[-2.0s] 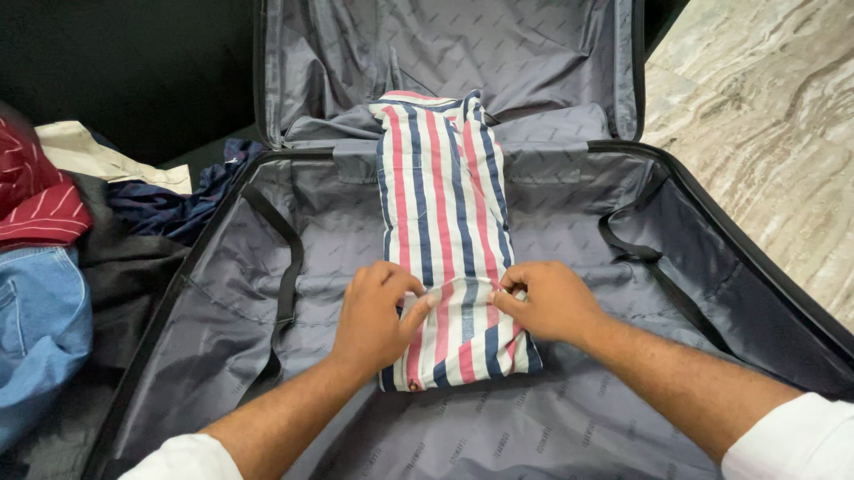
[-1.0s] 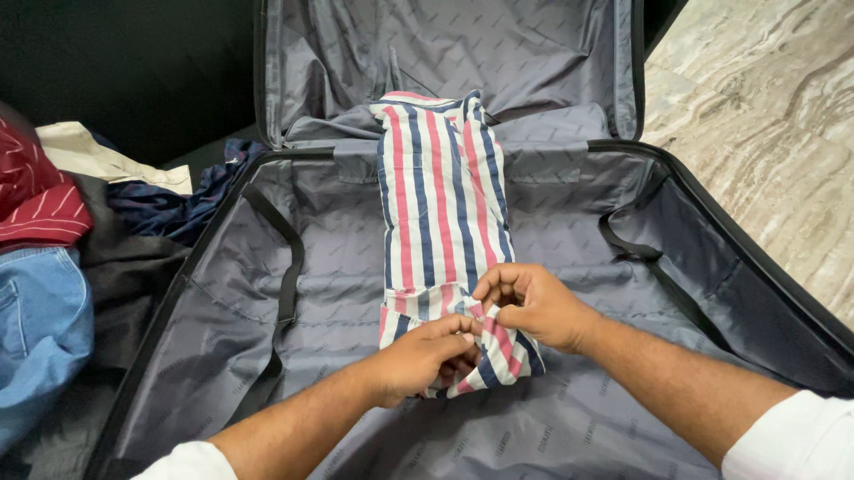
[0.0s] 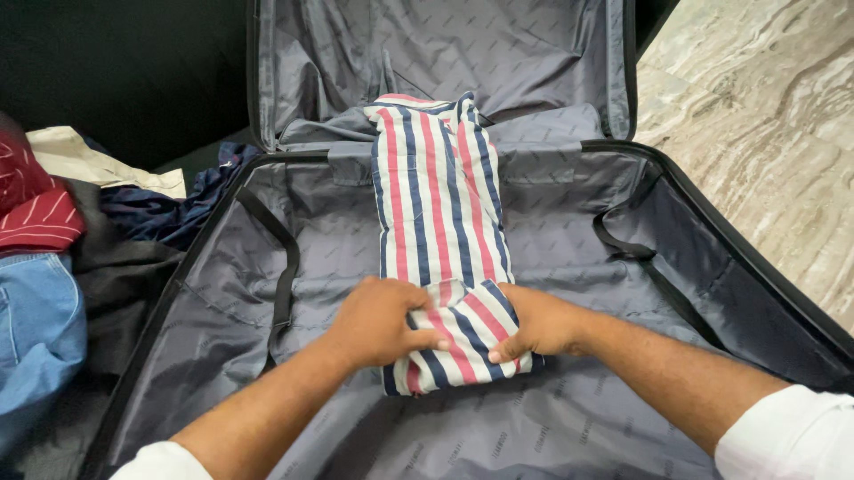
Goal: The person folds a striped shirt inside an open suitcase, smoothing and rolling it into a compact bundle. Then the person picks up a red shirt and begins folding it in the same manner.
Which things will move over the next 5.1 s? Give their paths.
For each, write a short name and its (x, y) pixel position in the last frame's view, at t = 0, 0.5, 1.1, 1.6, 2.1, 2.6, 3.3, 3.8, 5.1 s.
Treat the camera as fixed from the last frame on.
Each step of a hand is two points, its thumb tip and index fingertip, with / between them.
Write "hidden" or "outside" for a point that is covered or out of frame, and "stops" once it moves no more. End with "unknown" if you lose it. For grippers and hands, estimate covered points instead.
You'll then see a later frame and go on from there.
pink, navy and white striped shirt: (443, 245) (443, 244) (445, 242) (444, 242) (443, 239) (445, 233) (444, 226) (445, 221) (447, 232)
left hand: (443, 343)/(426, 310) (408, 298)/(393, 269) (402, 292)/(393, 275) (434, 328)/(413, 338) (400, 306)/(389, 276) (430, 397)/(436, 327) (402, 342)/(408, 320) (410, 341)/(417, 294) (419, 305)/(399, 274)
right hand: (493, 362)/(481, 302) (491, 315)/(484, 292) (500, 318)/(500, 301) (493, 311)/(500, 281) (496, 303)/(501, 275) (477, 379)/(470, 325) (515, 338)/(499, 307) (511, 305)/(493, 287) (508, 275)/(529, 273)

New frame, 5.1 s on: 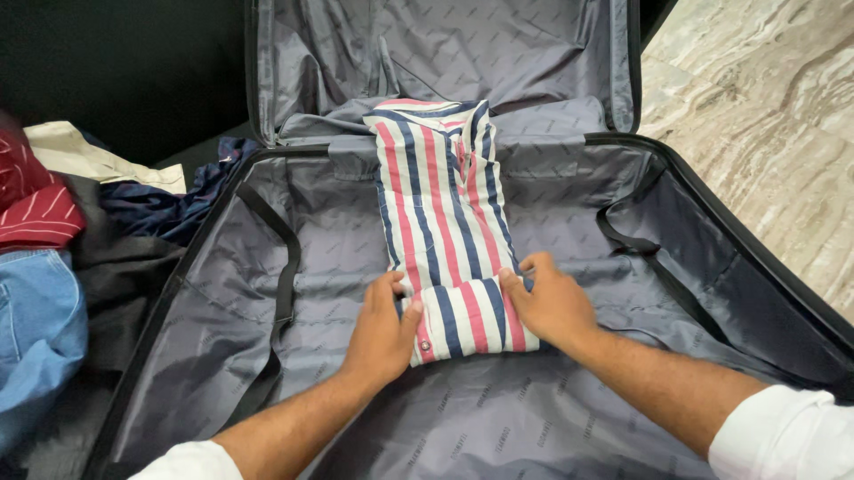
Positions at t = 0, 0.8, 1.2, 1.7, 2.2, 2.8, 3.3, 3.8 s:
left hand: (419, 303)/(399, 272) (439, 351)/(434, 287) (400, 375)/(369, 351) (391, 359)/(371, 343) (409, 334)/(410, 326) (405, 335)/(404, 310) (444, 329)/(426, 268) (418, 360)/(411, 286)
right hand: (507, 273)/(528, 271) (515, 276)/(533, 263) (535, 351)/(555, 333) (544, 355)/(554, 341) (523, 348)/(521, 332) (519, 351)/(514, 333) (472, 326)/(487, 257) (484, 361)/(480, 294)

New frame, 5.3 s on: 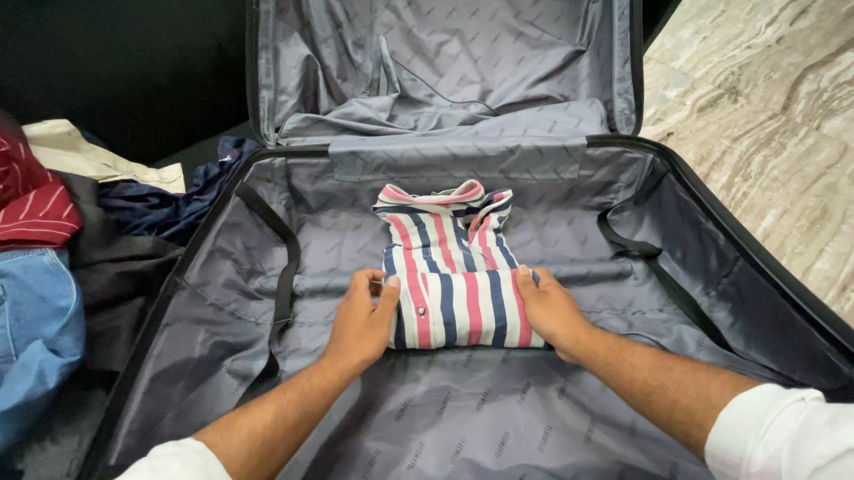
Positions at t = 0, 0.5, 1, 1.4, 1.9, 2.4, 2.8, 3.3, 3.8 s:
pink, navy and white striped shirt: (454, 271) (452, 269) (451, 270) (450, 274) (449, 272) (448, 261) (450, 269) (456, 301) (458, 307)
left hand: (394, 280)/(381, 277) (386, 291)/(378, 294) (384, 316)/(377, 292) (374, 336)/(381, 307) (384, 286)/(378, 284) (439, 344)/(431, 287) (425, 335)/(425, 294) (408, 295)/(421, 314) (424, 317)/(433, 308)
right hand: (524, 268)/(521, 275) (518, 269)/(530, 267) (518, 273)/(528, 278) (511, 279)/(523, 287) (519, 272)/(521, 285) (472, 341)/(472, 282) (494, 336)/(483, 287) (494, 283)/(492, 302) (478, 324)/(485, 312)

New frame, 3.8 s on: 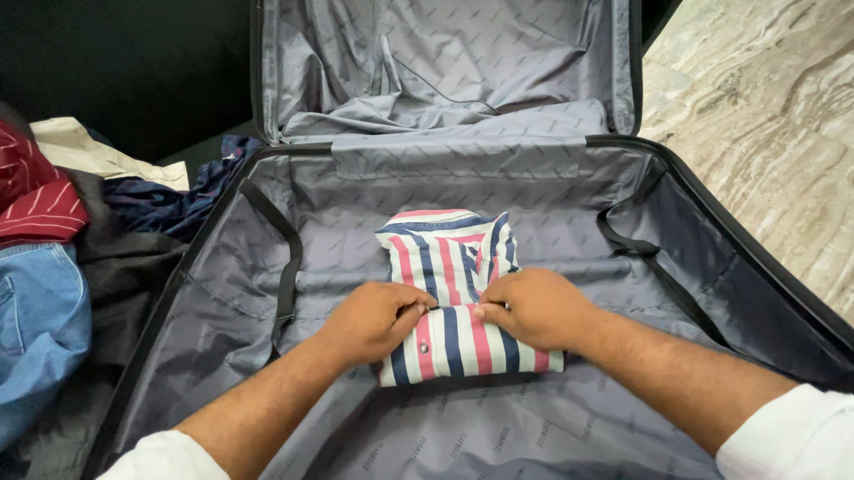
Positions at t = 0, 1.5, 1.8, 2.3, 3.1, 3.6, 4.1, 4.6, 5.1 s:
pink, navy and white striped shirt: (458, 303) (476, 348) (475, 350) (477, 358) (476, 342) (472, 342) (477, 346) (474, 327) (468, 313)
left hand: (424, 313)/(434, 304) (436, 313)/(430, 302) (440, 330)/(432, 336) (442, 360)/(446, 323) (441, 352)/(445, 320) (439, 375)/(432, 340) (423, 380)/(431, 329) (418, 334)/(418, 319) (410, 304)/(415, 293)
right hand: (478, 320)/(485, 308) (515, 312)/(506, 285) (504, 306)/(500, 297) (492, 339)/(476, 320) (515, 353)/(499, 325) (503, 345)/(504, 322) (510, 329)/(524, 324) (535, 341)/(511, 312) (523, 274)/(512, 294)

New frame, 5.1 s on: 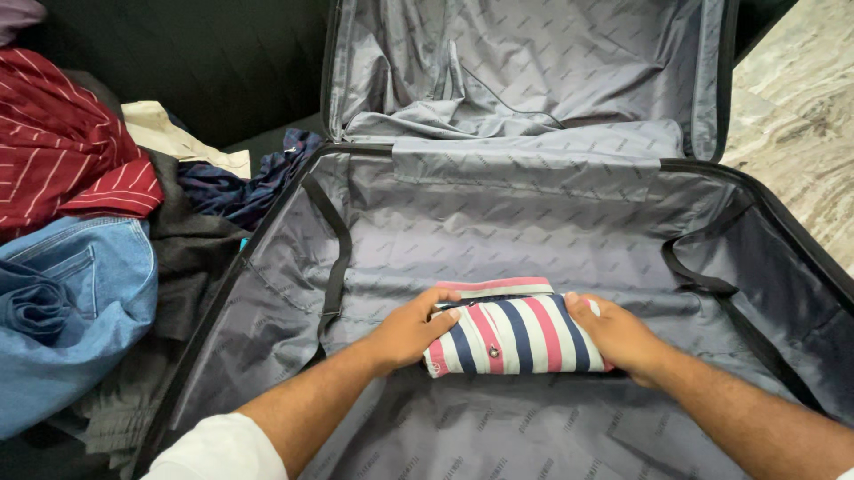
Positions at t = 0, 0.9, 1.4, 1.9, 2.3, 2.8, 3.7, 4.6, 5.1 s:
pink, navy and white striped shirt: (512, 331) (520, 342) (514, 331) (514, 321) (505, 307) (501, 322) (502, 330) (493, 318) (500, 316)
left hand: (456, 316)/(460, 304) (455, 297)/(470, 322) (453, 300)/(442, 273) (455, 359)/(454, 283) (455, 291)/(437, 278) (452, 294)/(446, 273) (474, 300)/(472, 289) (453, 324)/(426, 272) (452, 305)/(451, 305)
right hand: (573, 297)/(558, 316) (567, 314)/(557, 325) (571, 351)/(544, 297) (564, 359)/(556, 297) (560, 294)/(555, 301) (544, 297)/(584, 257) (540, 300)/(539, 289) (539, 321)/(537, 290) (538, 313)/(555, 296)

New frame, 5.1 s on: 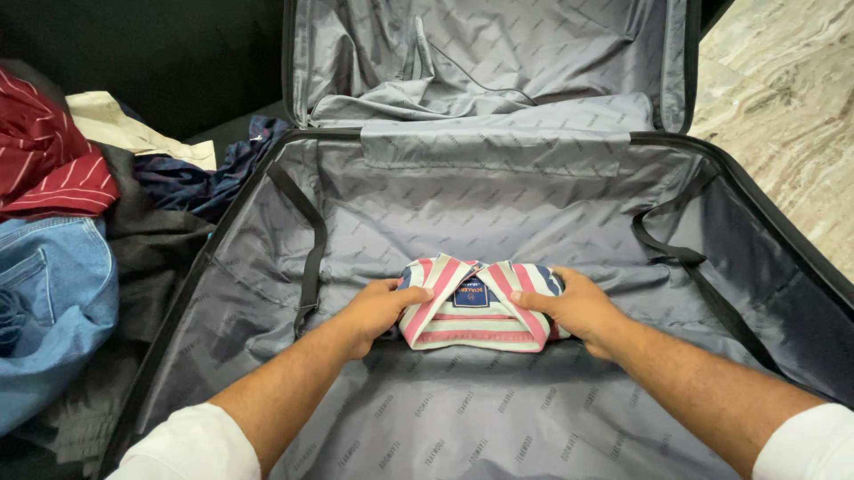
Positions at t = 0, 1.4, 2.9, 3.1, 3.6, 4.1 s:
pink, navy and white striped shirt: (478, 303) (475, 304) (363, 215) (365, 215) (359, 210) (378, 219)
left hand: (428, 294)/(428, 294) (425, 294)/(429, 286) (330, 230)/(301, 214) (335, 236)/(310, 216) (332, 236)/(294, 211) (332, 251)/(315, 214)
right hand: (515, 297)/(531, 279) (507, 306)/(503, 285) (416, 318)/(420, 275) (420, 334)/(417, 289) (423, 344)/(416, 298) (431, 336)/(432, 304)

